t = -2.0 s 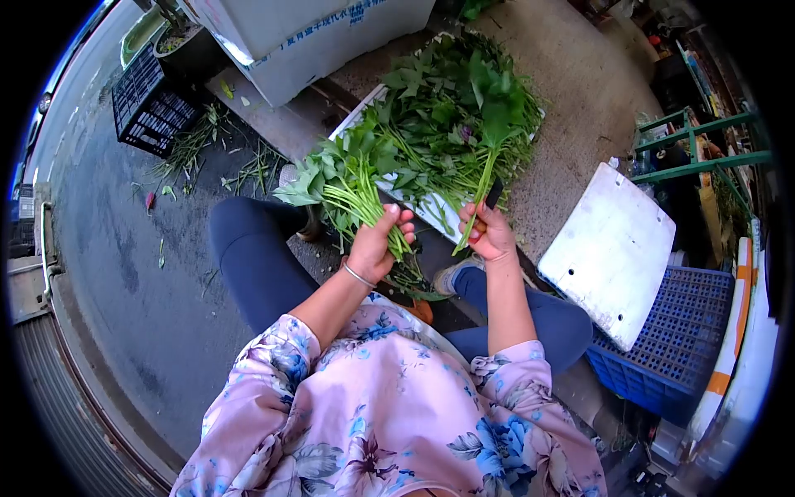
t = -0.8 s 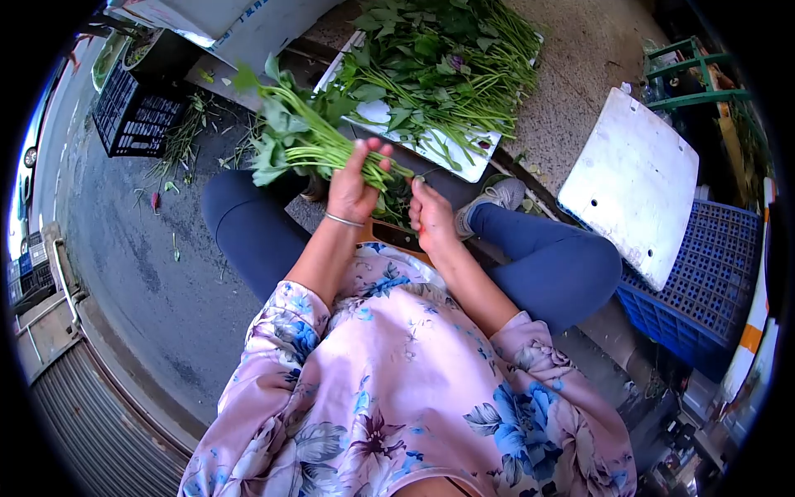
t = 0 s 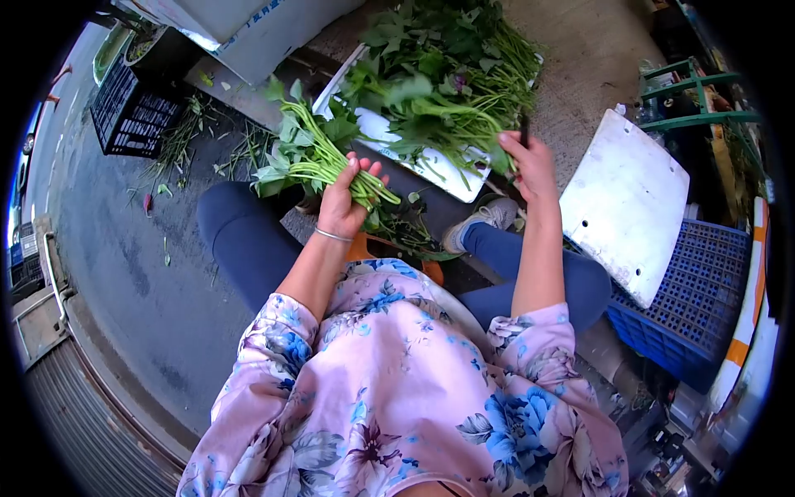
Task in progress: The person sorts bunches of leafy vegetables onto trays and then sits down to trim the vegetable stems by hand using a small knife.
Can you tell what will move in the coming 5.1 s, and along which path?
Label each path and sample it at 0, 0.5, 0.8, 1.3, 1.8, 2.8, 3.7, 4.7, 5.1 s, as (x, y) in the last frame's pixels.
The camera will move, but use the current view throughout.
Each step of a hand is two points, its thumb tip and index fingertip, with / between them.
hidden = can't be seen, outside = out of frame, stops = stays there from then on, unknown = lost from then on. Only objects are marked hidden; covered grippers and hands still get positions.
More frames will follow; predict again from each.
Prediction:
bunch of leafy green stems: (317, 155) (343, 140) (330, 138) (327, 140) (327, 137) (310, 136) (320, 144) (297, 137) (310, 139)
small knife with red-orange handle: (523, 134) (481, 173) (452, 193) (410, 222) (417, 199) hidden (445, 197) (469, 168) (504, 177)
leafy green stem: (447, 114) (416, 112) (367, 133) hidden hidden hidden hidden hidden hidden
left hand: (353, 161)/(356, 158) (398, 157)/(391, 152) (397, 157)/(389, 148) (387, 176)/(382, 167) (383, 166)/(380, 161) (356, 145)/(359, 145) (385, 166)/(378, 156) (355, 148)/(346, 144) (360, 160)/(357, 153)
right hand: (498, 142)/(499, 141) (453, 174)/(459, 169) (429, 191)/(434, 181) (415, 200)/(403, 208) (409, 182)/(394, 193) (464, 146)/(469, 145) (421, 197)/(424, 195) (466, 171)/(477, 161) (493, 158)/(486, 164)

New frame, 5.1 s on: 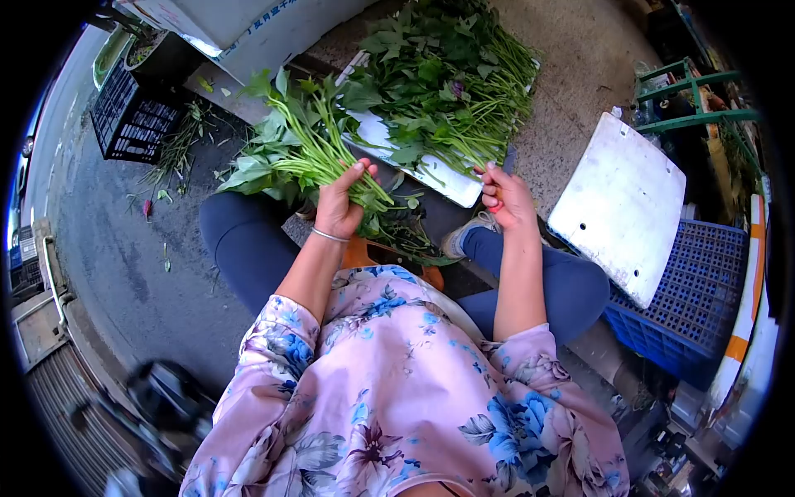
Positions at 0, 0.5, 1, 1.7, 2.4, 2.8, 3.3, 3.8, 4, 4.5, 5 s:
bunch of leafy green stems: (311, 147) (341, 163) (337, 156) (312, 152) (256, 153) (274, 154) (316, 163) (342, 151) (398, 210) (376, 168) (339, 195)
small knife with red-orange handle: (501, 184) (503, 199) (450, 213) (408, 239) (379, 149) (407, 152) (410, 198) (424, 230) (428, 224) (439, 208) hidden
leafy green stem: (445, 147) (456, 140) (388, 167) hidden hidden hidden hidden hidden hidden hidden hidden
leafy green stem: hidden hidden hidden hidden (354, 134) (365, 116) (375, 151) hidden hidden hidden hidden
left hand: (360, 167)/(357, 161) (387, 187)/(385, 176) (397, 195)/(398, 182) (376, 191)/(367, 180) (320, 172)/(318, 165) (333, 174)/(331, 170) (385, 218)/(382, 204) (379, 225)/(378, 213) (373, 242)/(372, 227) (404, 252)/(406, 232) (378, 218)/(376, 215)
right hand: (490, 165)/(483, 171) (500, 203)/(482, 210) (433, 218)/(428, 219) (411, 210)/(400, 216) (380, 153)/(382, 149) (389, 157)/(388, 158) (389, 205)/(385, 197) (410, 235)/(405, 239) (443, 239)/(435, 240) (414, 211)/(415, 211) (475, 148)/(476, 149)

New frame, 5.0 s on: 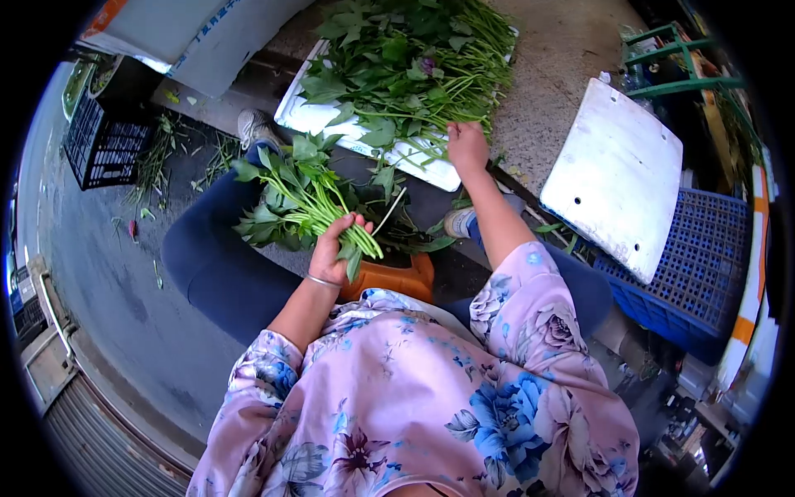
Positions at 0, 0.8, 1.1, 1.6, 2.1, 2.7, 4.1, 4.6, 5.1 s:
small knife with red-orange handle: hidden hidden (545, 160) (414, 230) (408, 233) (402, 235) hidden (415, 263) (402, 256)
leafy green stem: hidden (423, 149) (476, 115) (358, 208) hidden hidden hidden hidden hidden
left hand: (352, 220)/(349, 217) (365, 219)/(368, 220) (365, 220)/(369, 219) (372, 227)/(373, 222) (348, 212)/(353, 214) (351, 211)/(353, 213) (376, 221)/(368, 218) (361, 218)/(356, 217) (366, 228)/(362, 224)
right hand: (451, 129)/(453, 130) (461, 143)/(465, 137) (505, 166)/(506, 159) (394, 234)/(392, 226) (436, 224)/(440, 230) (404, 234)/(397, 239) (409, 234)/(407, 226) (415, 236)/(402, 244) (399, 242)/(399, 249)

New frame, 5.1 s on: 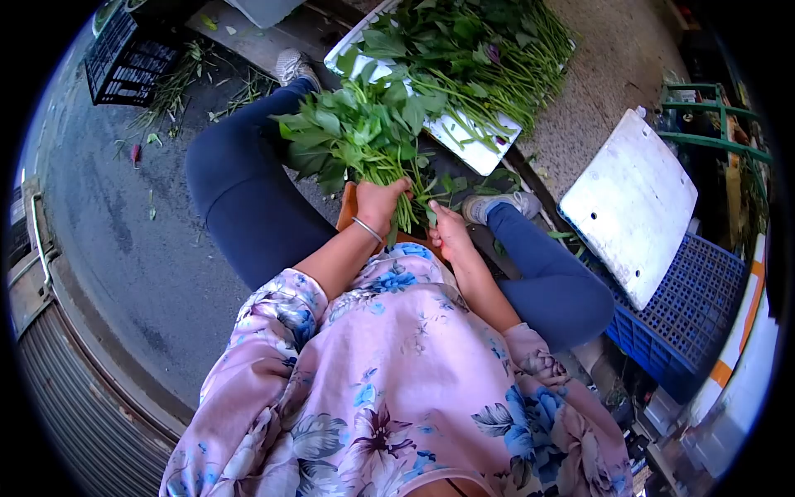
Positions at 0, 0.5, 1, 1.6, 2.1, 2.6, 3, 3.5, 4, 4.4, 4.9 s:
bunch of leafy green stems: (360, 137) (350, 140) (359, 137) (378, 137) (374, 128) (377, 133) (368, 138) (363, 139) (364, 138) (364, 127) (352, 131)
small knife with red-orange handle: (431, 217) (434, 219) (441, 208) (450, 194) (453, 192) (456, 190) (475, 170) (495, 148) (513, 129) hidden hidden
leafy green stem: hidden hidden hidden hidden hidden hidden hidden (455, 106) (465, 107) (402, 128) (401, 154)
left hand: (408, 180)/(403, 175) (406, 176)/(404, 175) (414, 177)/(411, 172) (423, 190)/(417, 177) (424, 186)/(417, 173) (423, 185)/(421, 176) (410, 172)/(416, 166) (407, 171)/(411, 165) (405, 169)/(410, 165) (406, 162)/(406, 157) (400, 161)/(396, 155)
right hand: (432, 203)/(429, 210) (436, 194)/(421, 198) (442, 211)/(437, 217) (430, 195)/(429, 189) (446, 212)/(456, 212) (436, 189)/(433, 187) (446, 182)/(447, 183) (488, 118)/(497, 114) (504, 124)/(504, 127) (453, 185)/(457, 182) (479, 198)/(464, 205)

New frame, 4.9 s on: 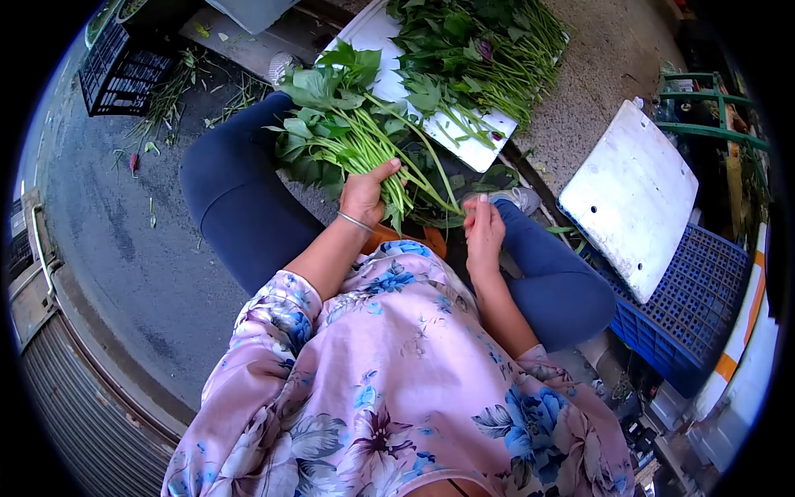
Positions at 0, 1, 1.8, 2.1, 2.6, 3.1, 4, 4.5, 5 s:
bunch of leafy green stems: (348, 134) (333, 116) (350, 121) (349, 126) (356, 130) (362, 127) (353, 127) (357, 125) (346, 130)
small knife with red-orange handle: hidden (420, 214) (475, 162) (498, 142) hidden hidden (490, 180) (461, 198) (430, 217)
leafy green stem: hidden hidden hidden hidden hidden hidden (457, 104) (396, 138) hidden
left hand: (397, 162)/(393, 157) (389, 164)/(381, 154) (398, 158)/(401, 153) (401, 162)/(402, 161) (408, 167)/(401, 157) (411, 169)/(403, 159) (401, 164)/(403, 160) (413, 169)/(404, 160) (402, 163)/(395, 157)
right hand: (478, 197)/(463, 204) (425, 204)/(420, 213) (481, 142)/(490, 132) (477, 140)/(476, 141) (449, 174)/(440, 182) (433, 206)/(431, 201) (470, 180)/(465, 178) (440, 203)/(441, 194) (437, 185)/(417, 188)

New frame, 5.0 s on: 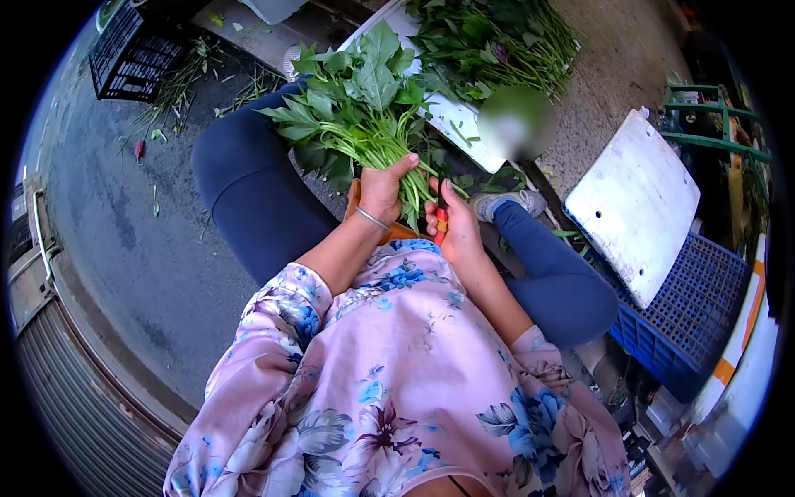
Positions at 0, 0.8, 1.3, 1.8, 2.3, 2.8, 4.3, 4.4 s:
bunch of leafy green stems: (363, 122) (373, 122) (381, 122) (400, 124) (381, 124) stops
small knife with red-orange handle: (441, 214) (456, 179) (480, 184) (453, 159) (484, 185) (470, 176) (538, 151) (536, 155)
left hand: (416, 159)/(410, 153) (423, 169)/(412, 155) (430, 173)/(422, 160) (434, 183)/(425, 162) (426, 171)/(418, 155) (425, 167)/(419, 158) (414, 159)/(416, 161) (413, 159)/(415, 161)
right hand: (450, 183)/(429, 185) (441, 180)/(443, 174) (463, 180)/(461, 181) (431, 165)/(434, 163) (466, 186)/(477, 189) (443, 174)/(446, 168) (535, 128)/(531, 129) (524, 138)/(520, 141)

